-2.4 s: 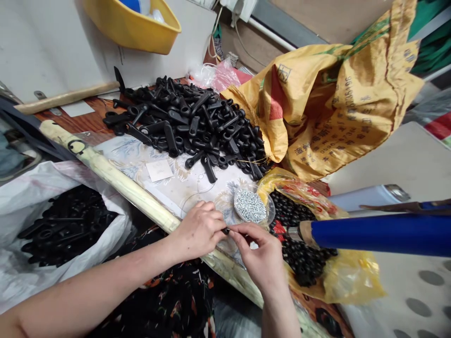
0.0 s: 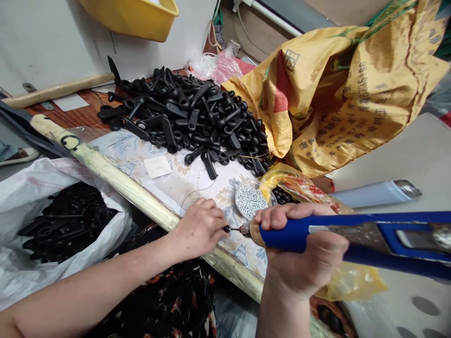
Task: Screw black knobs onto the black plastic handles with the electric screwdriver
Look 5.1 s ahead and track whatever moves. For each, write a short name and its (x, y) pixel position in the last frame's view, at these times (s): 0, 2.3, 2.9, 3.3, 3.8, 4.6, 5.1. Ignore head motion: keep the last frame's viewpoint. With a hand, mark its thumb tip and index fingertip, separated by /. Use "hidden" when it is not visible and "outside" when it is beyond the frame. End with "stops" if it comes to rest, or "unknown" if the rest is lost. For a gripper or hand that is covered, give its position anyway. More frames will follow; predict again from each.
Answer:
blue electric screwdriver: (352, 237) (396, 150) stops
black plastic handle: hidden hidden (215, 191) (222, 221) (227, 225) stops
small black knob: hidden hidden hidden hidden hidden (267, 251) (230, 228)
left hand: (229, 231)/(220, 234) (95, 229)/(96, 226) (108, 198)/(113, 195) (209, 225)/(218, 224) (226, 224)/(229, 228) (229, 226)/(229, 232) (227, 225)/(228, 233)

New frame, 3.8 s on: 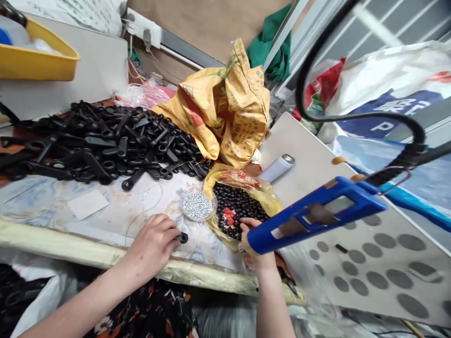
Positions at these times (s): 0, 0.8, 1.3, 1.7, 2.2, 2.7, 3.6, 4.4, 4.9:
blue electric screwdriver: (310, 216) (310, 216) (310, 216) (310, 216) (310, 216) (310, 216) (310, 216) (258, 203) (258, 199)
small black knob: hidden (212, 245) (181, 239) stops
left hand: (178, 237)/(182, 239) (181, 238)/(183, 243) (179, 237)/(182, 245) (178, 237)/(180, 246) (183, 242)/(183, 233) (185, 242)/(181, 245) (183, 240)/(177, 248) stops

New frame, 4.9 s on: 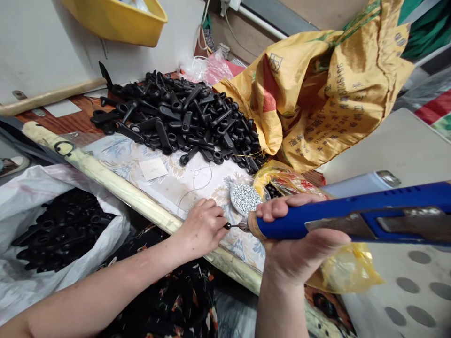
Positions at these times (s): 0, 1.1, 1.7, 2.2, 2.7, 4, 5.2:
blue electric screwdriver: (352, 218) (336, 201) (349, 215) (369, 205) (389, 196) stops
black plastic handle: (223, 225) (224, 226) (222, 225) (84, 222) hidden hidden hidden
black plastic handle: hidden hidden hidden hidden (222, 150) (219, 222) (220, 224)
small black knob: (228, 225) (228, 226) (226, 226) (100, 212) hidden hidden hidden
left hand: (229, 228)/(220, 232) (225, 225)/(225, 231) (226, 228)/(221, 233) (105, 213)/(107, 211) (60, 224)/(68, 225) (216, 219)/(219, 228) (221, 224)/(222, 227)
right hand: (339, 234)/(293, 206) (267, 212)/(264, 200) (338, 246)/(298, 208) unknown

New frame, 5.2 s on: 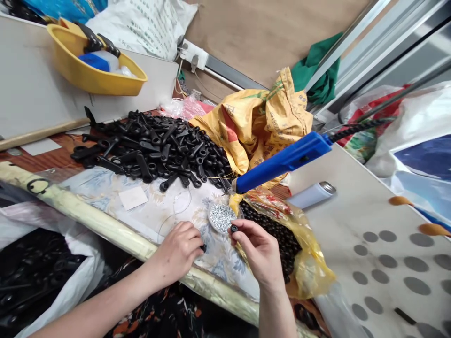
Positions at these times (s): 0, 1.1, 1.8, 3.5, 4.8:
small black knob: (234, 228) (205, 243) (208, 238) (202, 240) (199, 241)
left hand: (202, 247)/(203, 250) (201, 243)/(202, 249) (206, 251)/(208, 237) (203, 245)/(196, 245) (201, 242)/(196, 248)
right hand: (233, 231)/(232, 224) (203, 249)/(201, 246) (230, 195)/(228, 186) unknown

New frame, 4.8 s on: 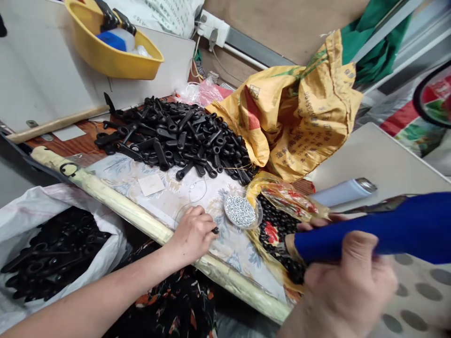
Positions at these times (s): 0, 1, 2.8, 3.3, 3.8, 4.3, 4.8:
blue electric screwdriver: hidden (329, 231) hidden hidden hidden (329, 163) (329, 163)
black plastic handle: (211, 230) (214, 230) (212, 231) (164, 233) (95, 243) hidden hidden
black plastic handle: hidden hidden hidden hidden hidden (210, 175) (201, 212)
small black knob: (216, 230) (218, 231) (216, 230) (169, 229) hidden hidden hidden
left hand: (217, 231)/(212, 236) (219, 232)/(211, 240) (214, 232)/(215, 238) (169, 231)/(168, 229) (102, 246)/(102, 242) (103, 211)/(110, 205) (205, 216)/(207, 206)

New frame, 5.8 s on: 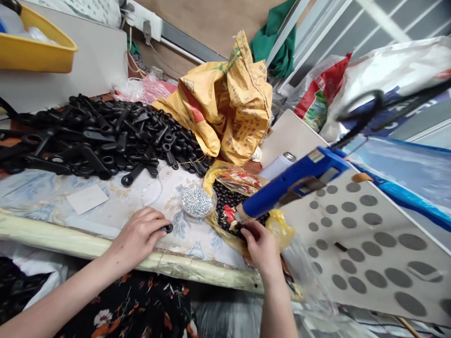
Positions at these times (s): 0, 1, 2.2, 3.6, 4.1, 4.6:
blue electric screwdriver: (292, 183) (292, 183) (292, 183) (292, 183) (266, 158) hidden
small black knob: (240, 228) (176, 232) (172, 226) hidden (173, 227) (174, 228)
left hand: (164, 225)/(172, 225) (167, 232)/(172, 233) (171, 234)/(173, 220) (169, 226)/(172, 234) (174, 229)/(172, 235) (175, 229)/(172, 235)
right hand: (240, 228)/(238, 226) (174, 235)/(175, 229) (185, 207)/(182, 200) (179, 222)/(170, 225) (234, 170)/(252, 165) unknown

